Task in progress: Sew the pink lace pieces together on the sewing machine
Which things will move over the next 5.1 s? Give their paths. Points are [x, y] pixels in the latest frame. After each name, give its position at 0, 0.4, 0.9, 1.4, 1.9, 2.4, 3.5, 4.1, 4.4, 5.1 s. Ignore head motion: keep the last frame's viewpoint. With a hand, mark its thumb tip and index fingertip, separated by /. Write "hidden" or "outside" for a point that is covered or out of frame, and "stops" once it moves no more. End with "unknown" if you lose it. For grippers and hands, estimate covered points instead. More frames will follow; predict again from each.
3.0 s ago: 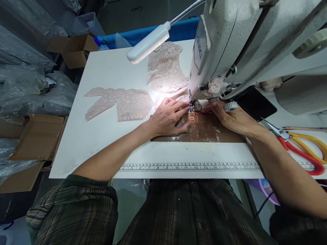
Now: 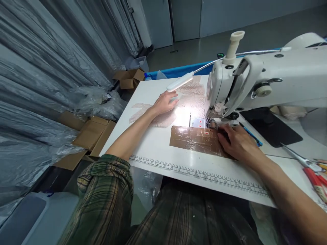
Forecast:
pink lace piece: [145, 110] [150, 111] [149, 110] [154, 114] [120, 127] [86, 122] [210, 160] [212, 146] [193, 151] [192, 146]
left hand: [177, 102]/[179, 99] [171, 119]/[166, 123] [168, 117]/[166, 123] [138, 103]/[142, 105] [72, 112]/[79, 111] [80, 118]/[86, 112] [188, 139]/[189, 137] [198, 159]/[200, 142] [196, 142]/[194, 132] [193, 140]/[189, 126]
right hand: [219, 135]/[218, 131] [218, 135]/[218, 130] [190, 138]/[185, 133] [170, 131]/[167, 124] [170, 132]/[167, 125] [171, 131]/[171, 117] [229, 155]/[226, 156] [226, 139]/[233, 133] [206, 128]/[207, 127] [209, 139]/[202, 132]

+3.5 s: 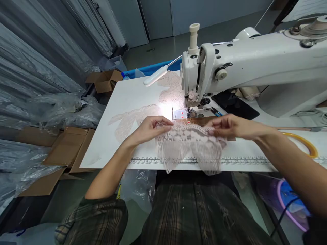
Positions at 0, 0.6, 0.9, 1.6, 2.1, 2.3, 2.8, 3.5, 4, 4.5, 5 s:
pink lace piece: [190, 143] [192, 131] [175, 138] [176, 136] [177, 133] [178, 134] [175, 132] [174, 131] [175, 134] [177, 137] [178, 137]
left hand: [172, 130]/[173, 129] [184, 147]/[184, 132] [178, 131]/[177, 123] [177, 131]/[172, 119] [175, 129]/[169, 117] [176, 133]/[172, 119] [175, 132]/[174, 121] [175, 131]/[178, 130] stops
right hand: [207, 137]/[206, 139] [205, 125]/[210, 119] [185, 116]/[186, 116] [191, 127]/[184, 123] [193, 129]/[186, 127] [193, 129]/[186, 125] [191, 129]/[185, 121] [192, 129]/[187, 122] [190, 129]/[187, 123] [199, 125]/[190, 123] [195, 137]/[185, 135]

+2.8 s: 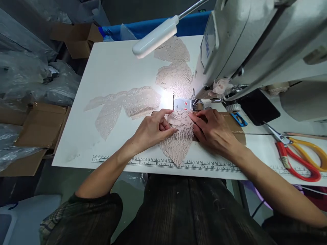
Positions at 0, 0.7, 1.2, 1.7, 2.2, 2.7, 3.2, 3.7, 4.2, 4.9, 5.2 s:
left hand: [176, 130]/[175, 115] [176, 129]/[179, 126] [175, 128]/[177, 126] [176, 130]/[177, 126] [176, 130]/[176, 125] [189, 128]/[192, 122] [189, 119]/[190, 110] [186, 120]/[193, 111] [187, 120]/[193, 110] [189, 120]/[192, 112] [190, 123]/[192, 118]
right hand: [195, 127]/[188, 116] [195, 127]/[191, 117] [194, 126]/[190, 117] [208, 124]/[196, 120] [199, 138]/[187, 133] [199, 138]/[187, 132] [200, 128]/[189, 124] stops

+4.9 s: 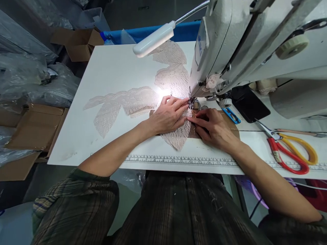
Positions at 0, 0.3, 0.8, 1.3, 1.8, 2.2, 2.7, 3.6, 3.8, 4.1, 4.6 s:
pink lace piece: [179, 130] [180, 130] [182, 122] [179, 117] [180, 111] [181, 112] [182, 119] [179, 111] stops
left hand: [186, 118]/[189, 110] [187, 121]/[189, 116] [187, 116]/[189, 107] [180, 109]/[184, 100] [183, 133]/[184, 134] [184, 135]/[186, 134] [182, 119]/[179, 118] [184, 132]/[184, 133] [183, 133]/[185, 134] stops
right hand: [196, 126]/[187, 121] [196, 126]/[187, 120] [195, 121]/[189, 113] [211, 121]/[201, 114] [189, 141]/[186, 136] [191, 136]/[189, 137] [193, 138]/[186, 134] [197, 123]/[187, 117] [198, 122]/[188, 116] [198, 122]/[187, 117] [198, 123]/[187, 120]

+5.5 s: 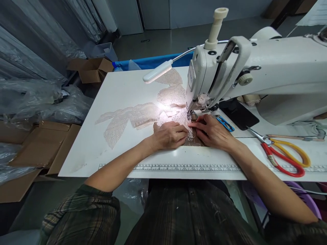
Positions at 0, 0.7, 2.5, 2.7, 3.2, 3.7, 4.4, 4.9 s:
pink lace piece: [177, 118] [177, 116] [180, 116] [180, 117] [179, 117] [177, 122] [176, 121] [183, 123]
white gooseneck lamp: [158, 71] [158, 71] [158, 71] [158, 71] [158, 71] [158, 71] [154, 66] [157, 69]
left hand: [187, 137]/[187, 138] [187, 134]/[187, 135] [188, 134]/[186, 135] [188, 134]/[187, 135] [188, 134]/[186, 135] [174, 112]/[174, 108] [150, 71]/[151, 68] [181, 133]/[181, 128]
right hand: [195, 131]/[187, 125] [199, 128]/[190, 123] [223, 137]/[213, 134] [200, 127]/[191, 124] [198, 129]/[188, 126] [196, 129]/[187, 126] [197, 129]/[187, 126] [199, 127]/[189, 121]

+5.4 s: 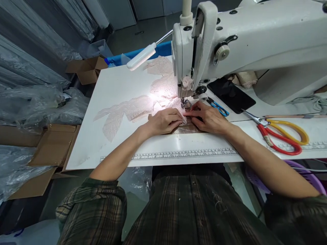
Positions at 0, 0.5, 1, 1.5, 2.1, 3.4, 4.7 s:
pink lace piece: [173, 107] [171, 106] [171, 106] [169, 104] [168, 101] [165, 97] [170, 99]
left hand: [182, 123]/[183, 124] [182, 126]/[181, 126] [183, 128]/[182, 125] [182, 126]/[182, 121] [182, 125]/[182, 116] [182, 123]/[182, 110] [171, 90]/[168, 94]
right hand: [192, 118]/[182, 115] [191, 121]/[182, 118] [191, 120]/[182, 117] [189, 117]/[184, 112] [190, 119]/[183, 115] [190, 104]/[196, 107] [192, 114]/[190, 108]

